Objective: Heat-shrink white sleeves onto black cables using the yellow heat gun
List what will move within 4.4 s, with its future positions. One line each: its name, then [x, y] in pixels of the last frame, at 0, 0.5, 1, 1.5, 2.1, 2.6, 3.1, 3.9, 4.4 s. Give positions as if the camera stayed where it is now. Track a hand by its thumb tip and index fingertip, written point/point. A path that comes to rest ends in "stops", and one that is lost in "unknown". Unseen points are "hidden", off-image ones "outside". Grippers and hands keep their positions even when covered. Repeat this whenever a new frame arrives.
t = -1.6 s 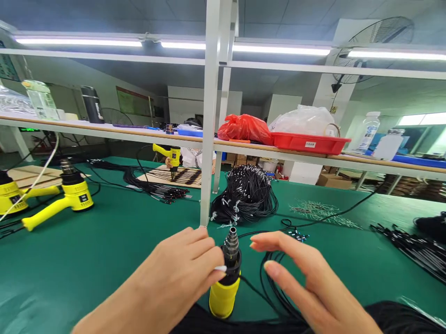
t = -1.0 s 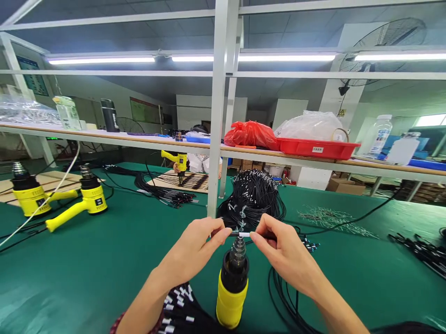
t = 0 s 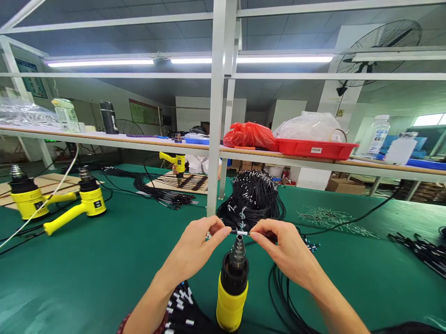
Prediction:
black cable with white sleeve: [242, 233] [241, 233] [240, 234] [238, 232] [255, 221] hidden hidden hidden hidden
black cable with white sleeve: hidden hidden hidden hidden hidden hidden [189, 292] [241, 242] [242, 234]
left hand: [230, 226]/[225, 240] [230, 227]/[226, 240] [228, 223]/[221, 247] [226, 221]/[217, 244] [218, 225]/[218, 235] [175, 309]/[185, 302] [188, 287]/[184, 295] [230, 241]/[219, 251] [229, 225]/[223, 246]
right hand: [253, 232]/[251, 243] [252, 234]/[251, 243] [253, 234]/[250, 242] [252, 232]/[251, 246] [266, 227]/[264, 240] [319, 259]/[321, 267] [314, 236]/[311, 238] [253, 239]/[261, 254] [250, 232]/[260, 242]

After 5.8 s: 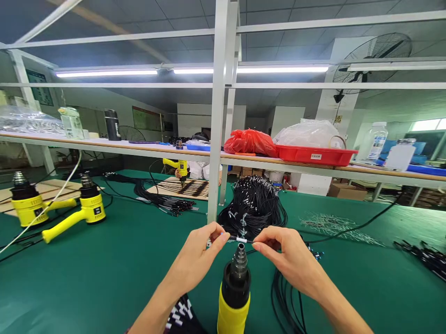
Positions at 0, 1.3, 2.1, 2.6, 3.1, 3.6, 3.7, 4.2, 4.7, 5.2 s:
black cable with white sleeve: [242, 240] [320, 239] hidden hidden hidden hidden hidden hidden hidden hidden
black cable with white sleeve: hidden hidden [181, 308] [250, 283] [247, 248] [243, 243] stops
left hand: [228, 231]/[225, 247] [193, 277]/[196, 277] [174, 316]/[176, 326] [243, 273]/[244, 285] [234, 238]/[222, 263] [233, 235]/[224, 254] [232, 235]/[224, 253] [232, 239]/[228, 248] [231, 232]/[225, 253] [229, 236]/[227, 243]
right hand: [256, 241]/[254, 250] [318, 251]/[316, 256] [302, 272]/[297, 263] [258, 290]/[260, 305] [254, 244]/[269, 258] [252, 241]/[264, 253] [251, 241]/[263, 252] [254, 242]/[255, 254] [256, 242]/[255, 253] [255, 245]/[252, 251]

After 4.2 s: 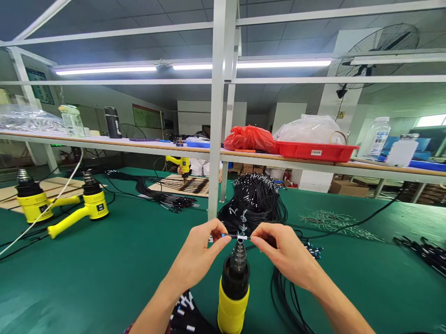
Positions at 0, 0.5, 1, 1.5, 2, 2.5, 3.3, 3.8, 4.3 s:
black cable with white sleeve: [242, 238] [242, 236] [241, 236] [239, 234] [239, 238] [273, 222] hidden hidden hidden
black cable with white sleeve: hidden hidden hidden hidden hidden hidden [179, 304] [239, 265] [243, 241]
left hand: [231, 234]/[227, 242] [230, 226]/[224, 247] [228, 231]/[226, 237] [228, 228]/[224, 242] [227, 224]/[217, 251] [213, 237]/[213, 244] [178, 313]/[173, 319] [239, 268]/[234, 279] [230, 229]/[217, 248]
right hand: [253, 236]/[254, 247] [254, 236]/[253, 247] [253, 239]/[251, 245] [252, 238]/[252, 244] [253, 238]/[255, 255] [282, 232]/[280, 239] [315, 256]/[307, 251] [264, 281]/[254, 271] [251, 236]/[261, 248]

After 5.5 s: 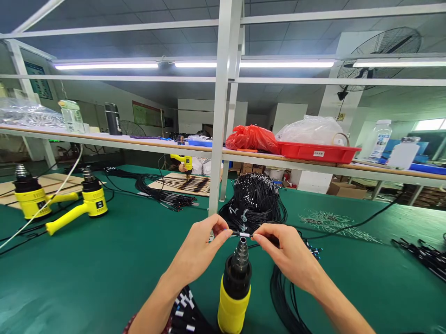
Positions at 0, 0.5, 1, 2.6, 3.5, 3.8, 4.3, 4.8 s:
left hand: [232, 228]/[228, 238] [234, 229]/[229, 240] [231, 223]/[222, 246] unknown
right hand: [254, 234]/[254, 247] [255, 237]/[255, 247] [257, 236]/[257, 251] [298, 275]/[291, 265] [255, 236]/[268, 248] [252, 234]/[266, 245] [255, 235]/[261, 247] [256, 236]/[256, 249]

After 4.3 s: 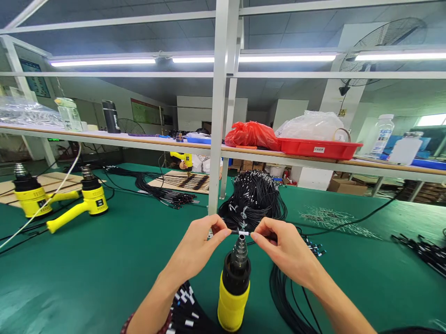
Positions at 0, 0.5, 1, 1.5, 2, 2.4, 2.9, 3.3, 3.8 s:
black cable with white sleeve: hidden hidden hidden hidden hidden [192, 300] [214, 295] [240, 255] [245, 239]
left hand: [231, 227]/[227, 238] [230, 224]/[225, 243] [229, 221]/[222, 243] [227, 222]/[227, 227] [185, 321]/[190, 316] [188, 310]/[191, 310] [205, 292]/[197, 310] [242, 257]/[242, 263] [232, 229]/[216, 251]
right hand: [254, 232]/[260, 244] [254, 234]/[255, 246] [255, 235]/[254, 249] [259, 231]/[261, 244] [328, 263]/[325, 267] [317, 256]/[313, 259] [300, 278]/[290, 268] [260, 257]/[266, 275] [253, 234]/[266, 246]

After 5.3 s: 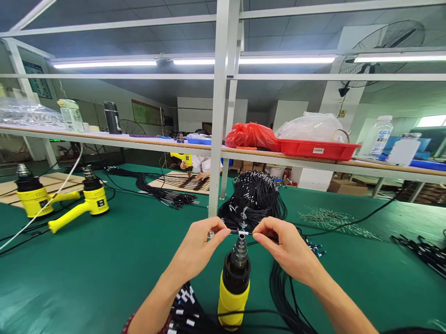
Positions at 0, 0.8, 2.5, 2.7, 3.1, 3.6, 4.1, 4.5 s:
black cable with white sleeve: hidden hidden hidden [227, 272] [243, 240] [244, 234] stops
right hand: [255, 232]/[255, 240] [255, 233]/[256, 240] [254, 319]/[247, 288] [249, 289]/[248, 286] [256, 238]/[270, 251] [252, 231]/[267, 241] [252, 232]/[266, 241] [255, 233]/[257, 247]

